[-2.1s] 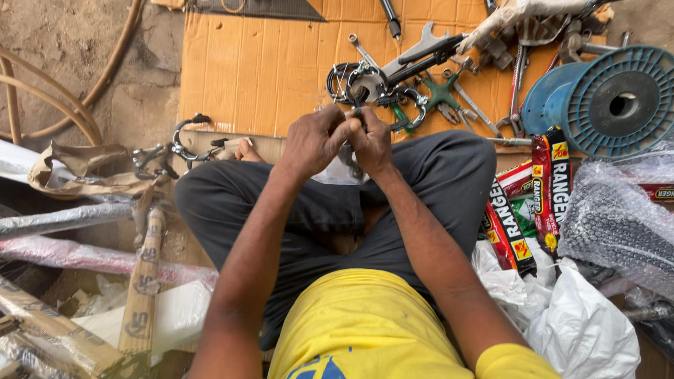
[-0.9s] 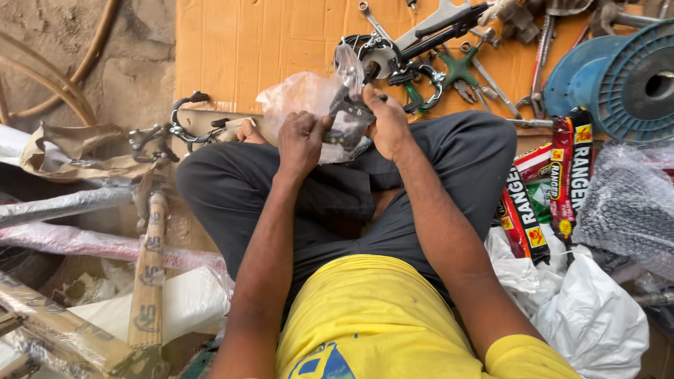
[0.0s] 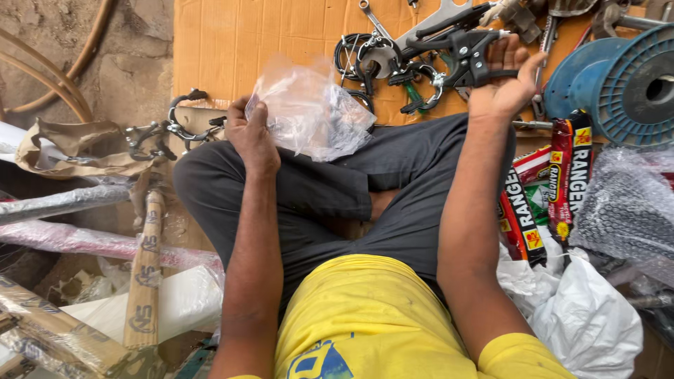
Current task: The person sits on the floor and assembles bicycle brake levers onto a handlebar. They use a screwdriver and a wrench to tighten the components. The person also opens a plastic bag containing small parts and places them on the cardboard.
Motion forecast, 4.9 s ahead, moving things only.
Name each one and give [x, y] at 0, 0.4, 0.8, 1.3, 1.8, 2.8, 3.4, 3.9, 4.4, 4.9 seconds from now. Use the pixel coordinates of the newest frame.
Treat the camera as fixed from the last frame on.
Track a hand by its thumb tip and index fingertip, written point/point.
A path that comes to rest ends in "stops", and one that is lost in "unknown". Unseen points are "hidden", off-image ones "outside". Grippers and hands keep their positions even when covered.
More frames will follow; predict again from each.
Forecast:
clear plastic bag: [310, 111] [312, 115] [298, 109] [296, 120] [236, 240] hidden hidden hidden hidden hidden
black brake levers: [474, 58] [408, 90] [416, 95] stops
coiled black brake cable: [358, 105] [358, 105] [358, 105] [358, 105] [358, 105] [358, 105] [356, 111] [289, 32] [218, 1] [218, 1]
black caliper brake: [377, 56] [377, 56] [377, 56] [377, 56] [377, 56] [377, 56] [377, 56] [377, 56] [377, 56] [362, 57]
left hand: [265, 107]/[258, 99] [313, 144]/[306, 132] [319, 144]/[308, 110] [306, 145]/[283, 113] [245, 273]/[237, 265] [243, 325]/[236, 321] [299, 98]/[292, 104] [282, 84]/[278, 88] [297, 84]/[295, 89] [309, 87]/[306, 91]
right hand: [540, 55]/[517, 53] [416, 59]/[438, 39] [324, 134]/[322, 123] [310, 110]/[310, 107] [280, 220]/[263, 210] [355, 48]/[366, 26] [334, 126]/[332, 117] [298, 75]/[293, 70] [333, 116]/[327, 104] [358, 73]/[357, 62]

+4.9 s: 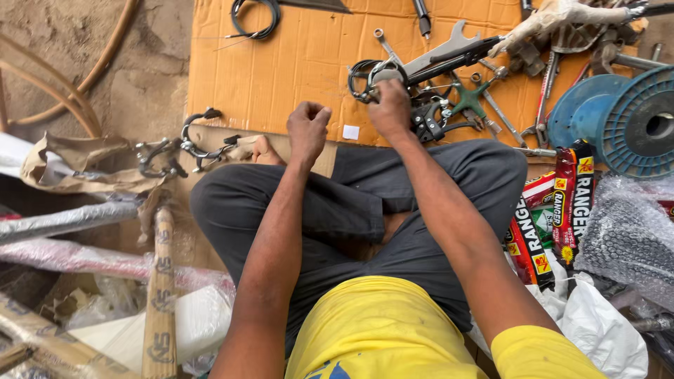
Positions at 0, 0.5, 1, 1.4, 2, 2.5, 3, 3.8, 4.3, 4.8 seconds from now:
black caliper brake: [381, 84] [333, 134] [331, 129] [328, 118] [330, 108] [348, 128] [353, 136] [346, 135] stops
small steel spanner: hidden hidden [389, 131] [380, 126] [379, 140] [374, 140] [404, 132] [377, 152] [380, 143] [375, 144]
left hand: [326, 110]/[323, 114] [329, 108]/[340, 105] [347, 126]/[346, 119] [346, 128]/[339, 108] [353, 135]/[348, 116] [367, 152]/[366, 120] [365, 145]/[362, 130] [365, 146]/[358, 135] [361, 151]/[359, 143] [364, 147]/[355, 126]
right hand: [375, 98]/[374, 87] [363, 145]/[350, 134] [398, 129]/[395, 102] [382, 122]/[385, 104] [372, 149]/[367, 149] [377, 144]/[375, 159] [401, 130]/[393, 133] [373, 148]/[369, 152] [376, 148]/[375, 145] [368, 141]/[379, 147]

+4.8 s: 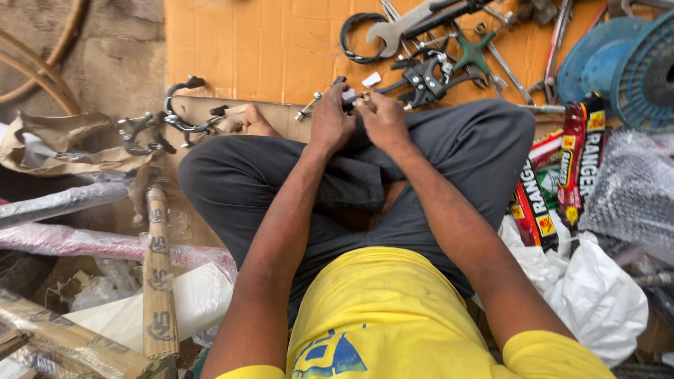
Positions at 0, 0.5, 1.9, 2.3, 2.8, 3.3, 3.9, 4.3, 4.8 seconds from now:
black caliper brake: [335, 99] [338, 99] [327, 102] [325, 100] [326, 107] [324, 106] [330, 120] [328, 111] [327, 107]
small steel spanner: [366, 104] [366, 98] [353, 92] [343, 94] [348, 109] [349, 100] [342, 123] [347, 103] [346, 109]
left hand: [356, 109]/[345, 86] [354, 113]/[345, 95] [320, 80]/[341, 105] [326, 78]/[339, 113] [321, 78]/[334, 108] [315, 73]/[333, 108] [324, 83]/[333, 103] [311, 77]/[338, 111] [312, 77]/[334, 113]
right hand: [359, 101]/[370, 108] [361, 99]/[367, 94] [354, 95]/[357, 93] [354, 84]/[358, 85] [349, 109]/[350, 116] [351, 99]/[361, 97] [344, 110]/[349, 116] [347, 99]/[358, 96] [347, 110]/[351, 113]

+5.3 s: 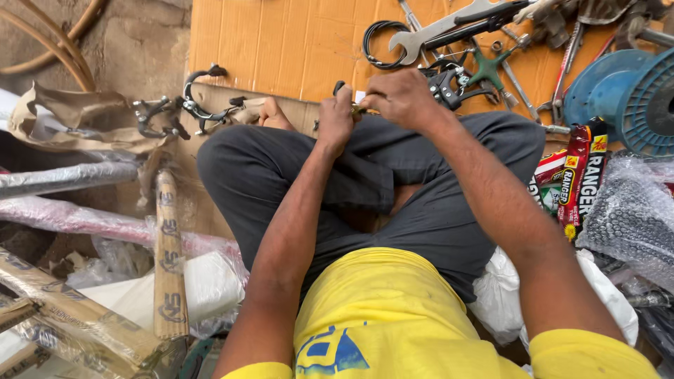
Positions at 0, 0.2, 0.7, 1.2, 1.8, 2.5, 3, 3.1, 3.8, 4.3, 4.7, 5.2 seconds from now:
black caliper brake: [341, 107] [343, 113] [338, 108] [341, 112] [343, 119] [335, 116] [352, 122] [351, 120] [360, 122] [359, 111] [356, 113] [357, 119]
small steel spanner: [364, 107] [369, 118] [404, 100] [370, 104] [369, 118] [355, 112] [379, 101] [378, 100] [392, 91] [392, 86] [387, 94] [381, 117]
left hand: [346, 91]/[357, 115] [353, 97]/[359, 121] [329, 95]/[332, 99] [331, 105]/[340, 100] [336, 107]/[342, 102] [321, 103]/[327, 96] [358, 107]/[349, 110] [358, 109]/[350, 113] [367, 113]/[366, 116] [370, 111]/[363, 112] [369, 112]/[357, 115] [368, 112]/[364, 115]
right hand: [361, 106]/[373, 102] [367, 112]/[379, 111] [408, 100]/[406, 100] [369, 103]/[375, 100] [378, 122]/[378, 124] [356, 121]/[358, 103] [363, 101]/[364, 112] [365, 106]/[364, 111] [377, 101]/[372, 101] [377, 96]/[371, 96] [370, 98]/[370, 99] [379, 88]/[378, 95]

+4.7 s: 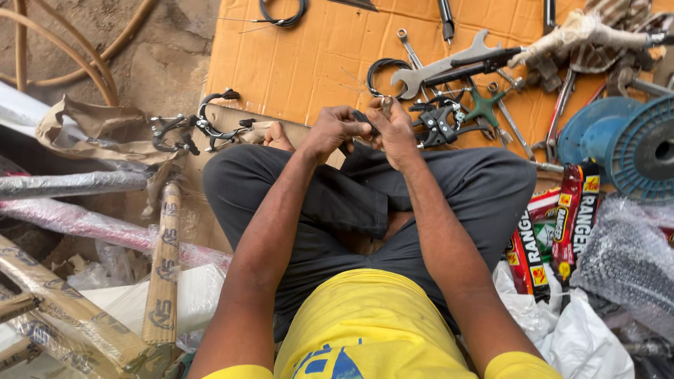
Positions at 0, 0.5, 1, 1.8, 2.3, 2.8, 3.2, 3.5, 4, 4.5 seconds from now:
black caliper brake: [356, 126] [356, 131] [355, 122] [357, 124] [362, 117] [359, 119] [365, 121] [315, 108] [215, 129] [198, 130]
small steel spanner: [386, 109] [381, 132] [374, 118] [400, 88] [379, 114] [378, 118] [424, 91] [468, 67] [428, 89] [433, 95]
left hand: [368, 126]/[358, 128] [367, 126]/[364, 129] [370, 124]/[365, 127] [374, 124]/[370, 126] [378, 119]/[370, 124] [379, 128]/[371, 127] [380, 131]/[371, 126] [320, 84]/[318, 97] [223, 114]/[195, 117] [353, 106]/[344, 104]
right hand: [370, 112]/[371, 113] [379, 104]/[379, 112] [376, 122]/[370, 105] [390, 107]/[392, 90] [382, 120]/[378, 104] [387, 126]/[379, 108] [385, 133]/[390, 129] [463, 79]/[458, 69] [434, 96]/[435, 89] [435, 111]/[438, 99]

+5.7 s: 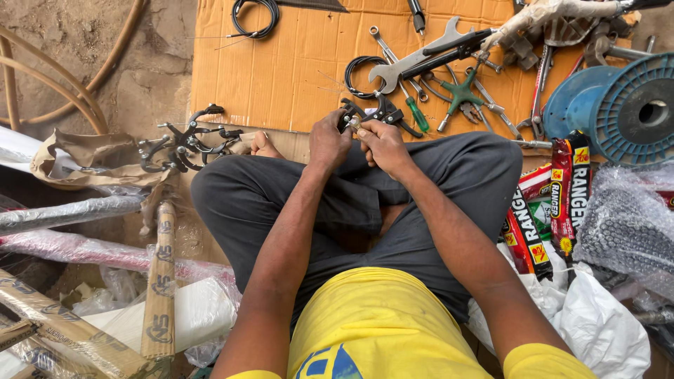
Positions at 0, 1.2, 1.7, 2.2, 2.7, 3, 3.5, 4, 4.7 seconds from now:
black caliper brake: [345, 120] [332, 132] [334, 133] [339, 138] [340, 137] [334, 141] [331, 144] [325, 146] [338, 108]
small steel spanner: [360, 128] [366, 127] [372, 131] [368, 126] [362, 130] [354, 136] [361, 134] [346, 140] [360, 133]
left hand: [351, 127]/[346, 111] [363, 134]/[351, 119] [364, 134]/[350, 118] [365, 140]/[353, 125] [339, 137]/[338, 143] [329, 126]/[349, 148] [317, 127]/[348, 143] [315, 129]/[344, 148] [322, 81]/[351, 102]
right hand: [360, 129]/[355, 133] [362, 117]/[367, 123] [360, 129]/[368, 135] [361, 129]/[363, 127] [354, 133]/[355, 131] [349, 139]/[352, 138] [372, 138]/[365, 132] [347, 135]/[353, 132] [363, 130]/[361, 132]

